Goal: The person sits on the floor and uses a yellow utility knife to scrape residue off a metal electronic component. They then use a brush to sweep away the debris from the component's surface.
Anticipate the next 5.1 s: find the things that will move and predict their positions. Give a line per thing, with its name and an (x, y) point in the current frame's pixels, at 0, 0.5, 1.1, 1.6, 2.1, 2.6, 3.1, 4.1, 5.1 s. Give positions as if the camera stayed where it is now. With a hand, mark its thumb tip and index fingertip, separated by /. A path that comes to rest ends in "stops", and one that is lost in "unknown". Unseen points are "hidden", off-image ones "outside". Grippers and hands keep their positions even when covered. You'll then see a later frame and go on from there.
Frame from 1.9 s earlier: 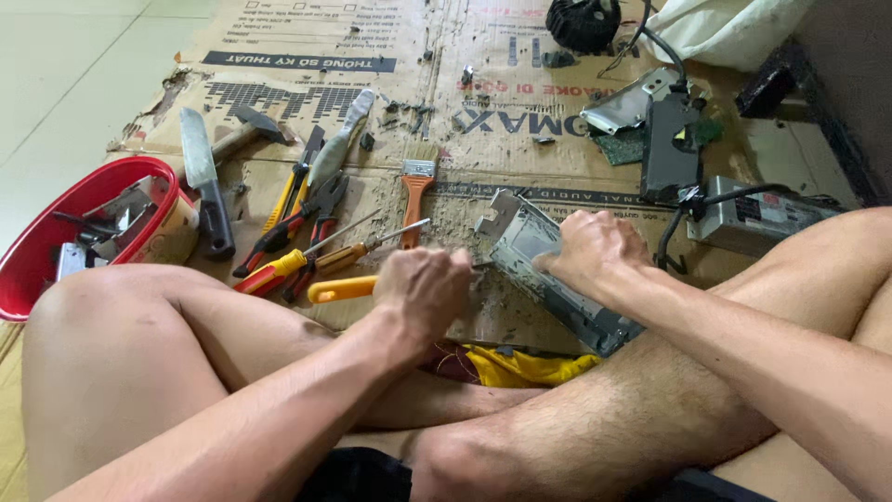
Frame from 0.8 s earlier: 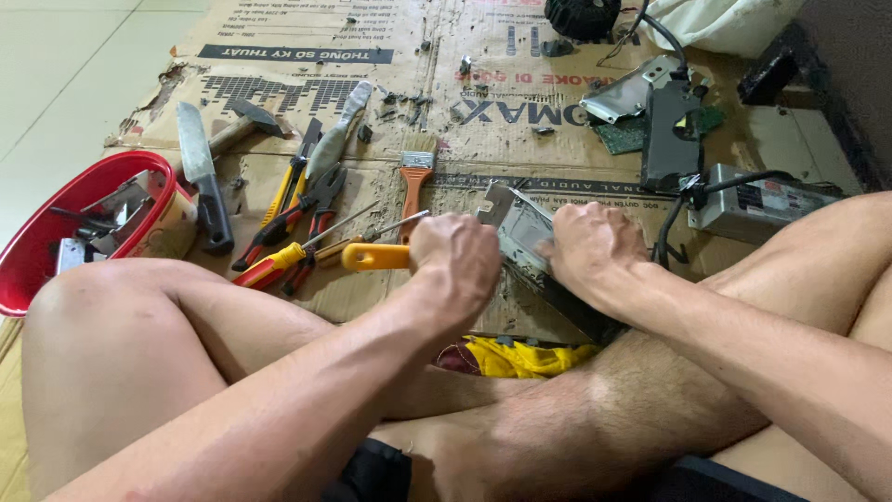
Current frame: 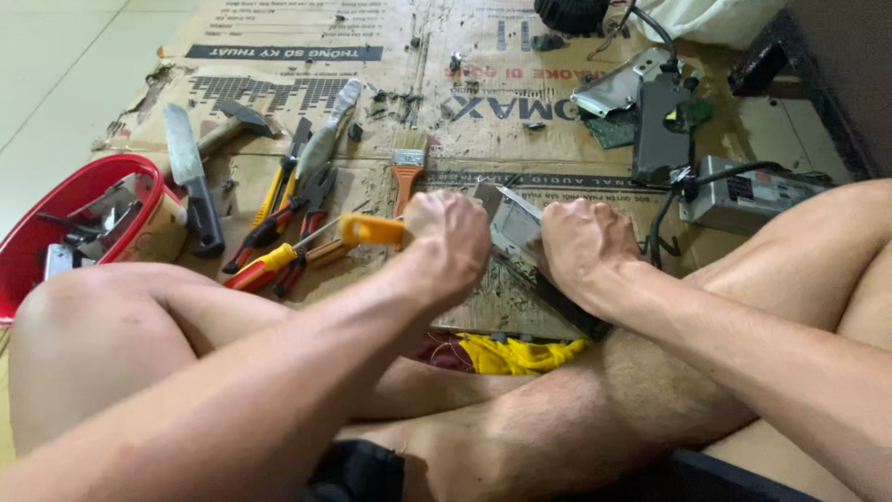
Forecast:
yellow-handled knife: (394, 233) (394, 244) (380, 249) (385, 282) (363, 303) (395, 262) (382, 249) (380, 243) (391, 276)
left hand: (454, 227)/(449, 226) (456, 245)/(452, 249) (450, 243)/(445, 251) (459, 267)/(457, 279) (457, 257)/(454, 268) (463, 261)/(458, 266) (452, 247)/(450, 252) (468, 248)/(458, 263) (469, 257)/(459, 270)
right hand: (574, 240)/(575, 244) (570, 240)/(568, 245) (560, 244)/(566, 251) (537, 234)/(569, 242) (535, 231)/(568, 240) (539, 235)/(566, 244) (538, 236)/(563, 247) (569, 239)/(568, 248) (535, 238)/(563, 245)

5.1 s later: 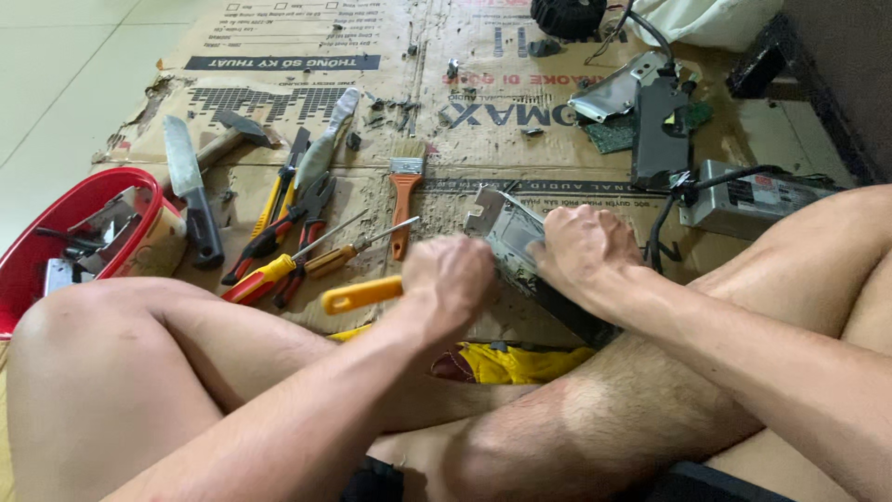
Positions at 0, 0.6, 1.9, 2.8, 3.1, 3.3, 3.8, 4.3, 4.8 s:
yellow-handled knife: (390, 287) (389, 307) (352, 299) stops
open metal casing with label: (527, 262) (531, 266) (588, 239) (562, 257) (565, 257) (559, 258) (564, 263) (561, 254) (556, 255)
orange-handled paintbrush: (406, 183) (406, 183) (438, 183) (501, 214) (518, 222) (487, 206) (506, 221) (511, 239) (470, 207)
left hand: (469, 267)/(460, 279) (466, 271)/(465, 285) (433, 190)/(429, 193) (533, 197)/(529, 217) (564, 243)/(560, 256) (515, 200)/(507, 204) (543, 223)/(546, 235) (543, 242)/(539, 248) (486, 206)/(486, 207)
right hand: (535, 248)/(564, 254) (536, 242)/(563, 247) (603, 214)/(604, 220) (579, 250)/(574, 237) (582, 249)/(575, 237) (585, 250)/(576, 237) (581, 250)/(580, 244) (586, 249)/(573, 238) (588, 250)/(575, 240)

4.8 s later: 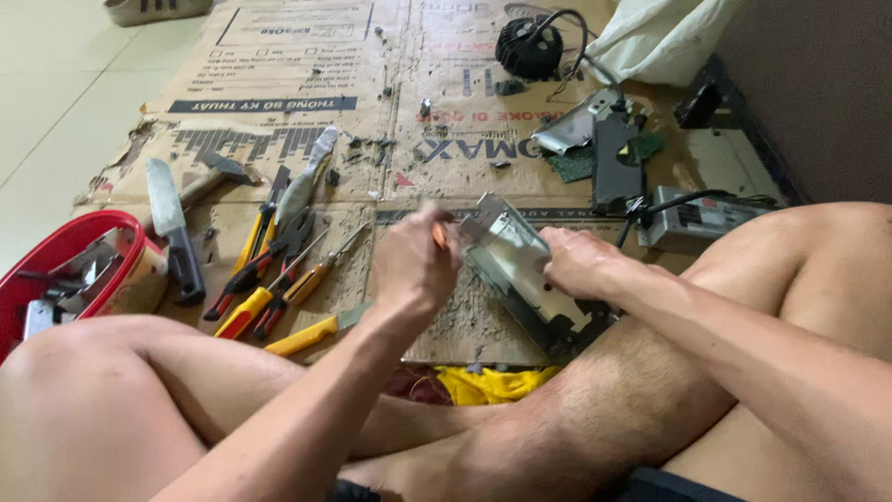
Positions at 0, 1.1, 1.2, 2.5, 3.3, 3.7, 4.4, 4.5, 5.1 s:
yellow-handled knife: (329, 326) (329, 326) (329, 326) (305, 317) (300, 313) (308, 312) (308, 312) (312, 309) (255, 292)
open metal casing with label: (527, 276) (532, 277) (531, 277) (502, 295) (500, 293) (496, 292) (507, 284) stops
orange-handled paintbrush: (442, 234) (403, 244) (390, 242) (380, 244) (380, 244) (380, 244) (381, 243) (385, 241) (350, 242)
amber-handled screwdriver: (319, 273) (319, 273) (319, 273) (319, 273) (319, 273) (319, 273) (319, 273) (319, 273) (332, 259)
left hand: (455, 233)/(457, 233) (422, 243)/(428, 239) (401, 240)/(396, 219) (396, 295)/(400, 289) (418, 296)/(395, 304) (429, 311)/(403, 319) (440, 321)/(420, 295) (441, 325)/(428, 278) (400, 260)/(367, 282)
right hand: (555, 270)/(544, 261) (544, 262)/(544, 249) (543, 263)/(544, 250) (518, 265)/(514, 267) (523, 267)/(503, 261) (523, 267)/(508, 265) (531, 263)/(517, 246) (525, 261)/(510, 242) (515, 274)/(518, 252)

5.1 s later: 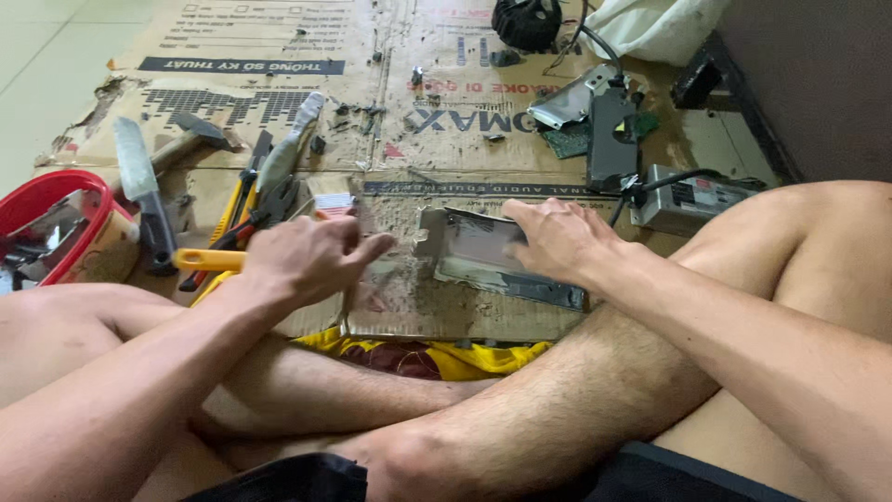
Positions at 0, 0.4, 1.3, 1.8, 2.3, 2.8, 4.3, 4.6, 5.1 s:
yellow-handled knife: (234, 261) (175, 280) (251, 304) (146, 312) (313, 296) (329, 308) (335, 336) (340, 341) (344, 325)
open metal casing with label: (499, 258) (489, 251) (488, 259) (488, 262) (483, 265) stops
orange-handled paintbrush: (336, 212) (303, 211) (336, 212) (320, 220) (305, 237) stops
amber-handled screwdriver: (316, 229) (325, 219) (303, 241) (288, 217) (279, 235) stops
left hand: (389, 232)/(354, 255) (354, 265)/(307, 226) (355, 283)/(395, 278) (327, 271)/(327, 276) (424, 292)/(409, 311) (419, 295)/(418, 300) (424, 296)/(419, 320) (424, 303)/(425, 323) (435, 314)/(420, 319)
right hand: (506, 251)/(509, 228) (456, 279)/(491, 205) (489, 303)/(480, 218) (481, 311)/(476, 218) (483, 311)/(475, 225) (483, 307)/(471, 221) (446, 306)/(479, 218) (485, 274)/(474, 217) (498, 270)/(475, 217)

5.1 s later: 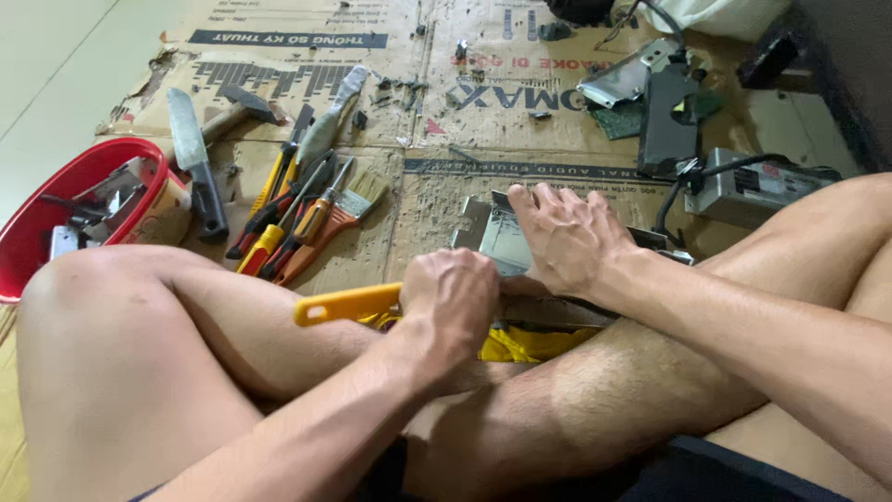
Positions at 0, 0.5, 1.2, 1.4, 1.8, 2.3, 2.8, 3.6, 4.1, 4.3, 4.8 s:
yellow-handled knife: (385, 297) (374, 293) (372, 289) (367, 297) (378, 303) (382, 308) (387, 295) (359, 282) (359, 256) (355, 252) (362, 248)
open metal casing with label: (517, 248) (516, 247) (514, 247) (514, 246) (513, 247) (515, 246) (518, 246) (536, 234) (527, 240) stops
left hand: (470, 293)/(455, 297) (459, 275)/(449, 286) (463, 272)/(452, 283) (455, 282)/(451, 297) (463, 293)/(450, 303) (463, 290)/(459, 302) (473, 275)/(465, 289) (438, 254)/(437, 271) (440, 239)/(436, 252) stops
right hand: (538, 252)/(516, 195) (544, 245)/(513, 197) (548, 243)/(514, 195) (528, 258)/(511, 193) (527, 260)/(508, 198) (527, 258)/(516, 201) (545, 242)/(517, 198) (549, 219)/(565, 228) (534, 217)/(557, 224) (536, 209)/(554, 220) (541, 222)/(565, 222)

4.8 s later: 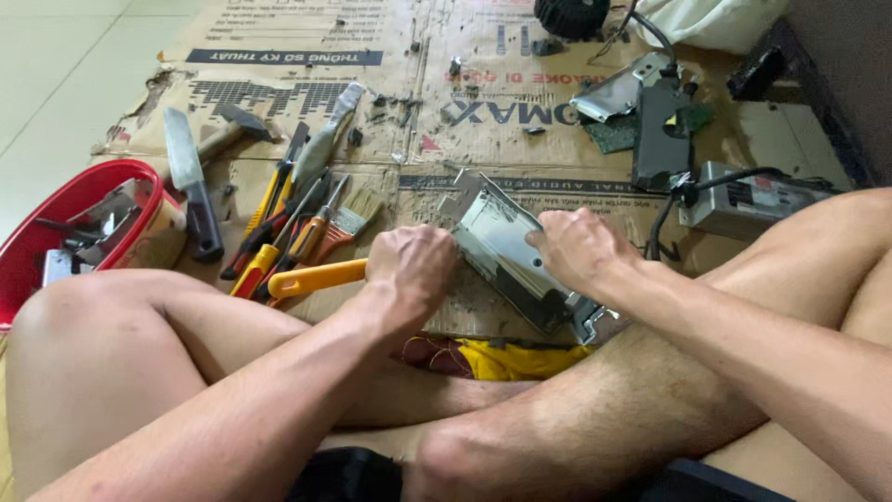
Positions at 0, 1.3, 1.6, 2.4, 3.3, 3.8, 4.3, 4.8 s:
yellow-handled knife: (355, 271) (360, 299) (361, 291) (360, 281) (376, 295) (375, 315) (367, 309) (372, 320)
left hand: (434, 262)/(425, 273) (439, 268)/(437, 283) (450, 277)/(439, 289) (450, 277)/(439, 291) (460, 292)/(450, 300) (462, 299)/(452, 310) (455, 293)/(444, 306) (456, 310)/(449, 309)
right hand: (535, 239)/(558, 239) (523, 235)/(550, 242) (528, 231)/(555, 246) (533, 232)/(554, 244) (529, 235)/(546, 251) (529, 236)/(551, 246) (522, 241)/(544, 254) (529, 241)/(548, 255)

